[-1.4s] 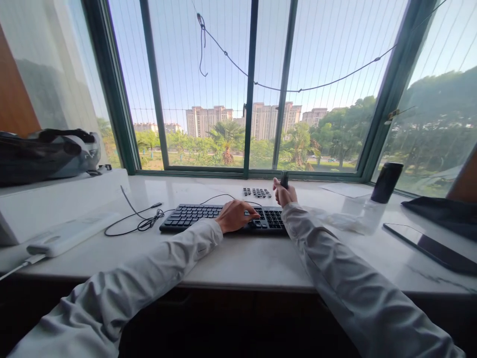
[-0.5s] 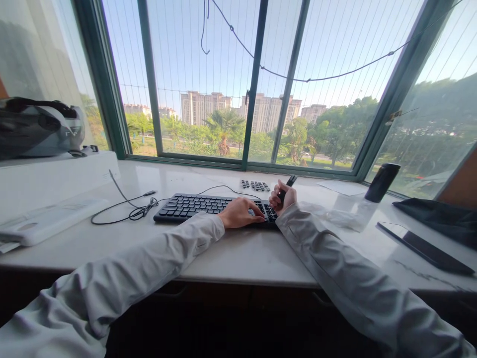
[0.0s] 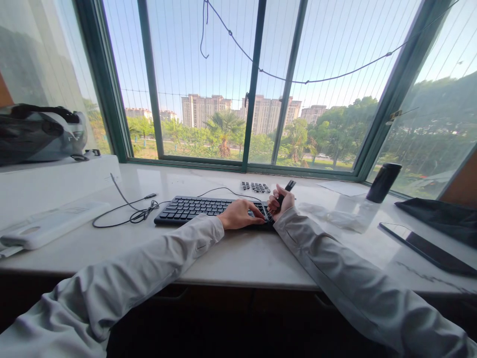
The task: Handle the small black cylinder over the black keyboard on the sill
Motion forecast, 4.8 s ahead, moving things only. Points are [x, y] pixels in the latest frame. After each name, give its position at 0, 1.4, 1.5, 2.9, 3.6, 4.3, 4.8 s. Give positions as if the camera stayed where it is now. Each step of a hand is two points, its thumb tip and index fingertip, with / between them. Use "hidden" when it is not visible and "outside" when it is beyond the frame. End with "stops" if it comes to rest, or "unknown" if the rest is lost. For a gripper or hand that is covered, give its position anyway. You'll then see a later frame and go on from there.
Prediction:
black cylindrical keycap puller: [285, 192] hidden hidden [280, 192] [268, 201] [267, 197] [267, 197]
left hand: [266, 223]/[265, 220] [265, 223]/[264, 220] [265, 223]/[264, 220] [265, 221]/[262, 218] [256, 198]/[255, 196] stops

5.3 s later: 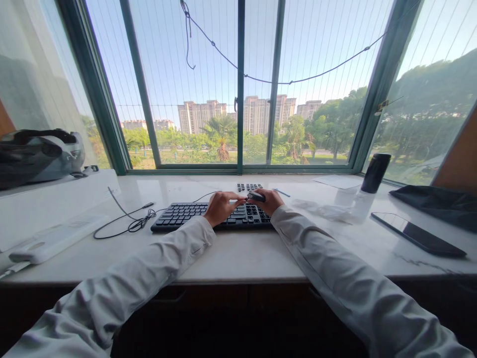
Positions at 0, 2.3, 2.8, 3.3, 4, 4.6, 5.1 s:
black cylindrical keycap puller: [256, 197] hidden [264, 193] [275, 181] [271, 187] [266, 193] [265, 194]
left hand: [246, 202]/[247, 200] [245, 188]/[243, 186] [248, 204]/[244, 204] [250, 211]/[248, 210] [253, 219]/[250, 214] [251, 222]/[249, 218] [250, 222]/[250, 219]

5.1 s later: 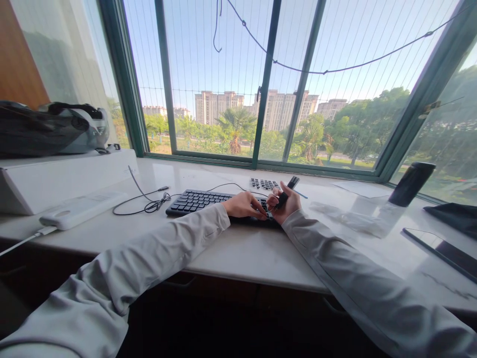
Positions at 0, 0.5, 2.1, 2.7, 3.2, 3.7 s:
black cylindrical keycap puller: [286, 192] [287, 189] [278, 186] [273, 192] [268, 196] [268, 198]
left hand: [267, 219]/[266, 216] [267, 219]/[266, 215] [268, 221]/[265, 218] [268, 221]/[265, 219] [267, 221]/[264, 217] [262, 202]/[260, 197]
right hand: [283, 179]/[280, 195] [272, 187]/[278, 196] [263, 186]/[272, 202] unknown

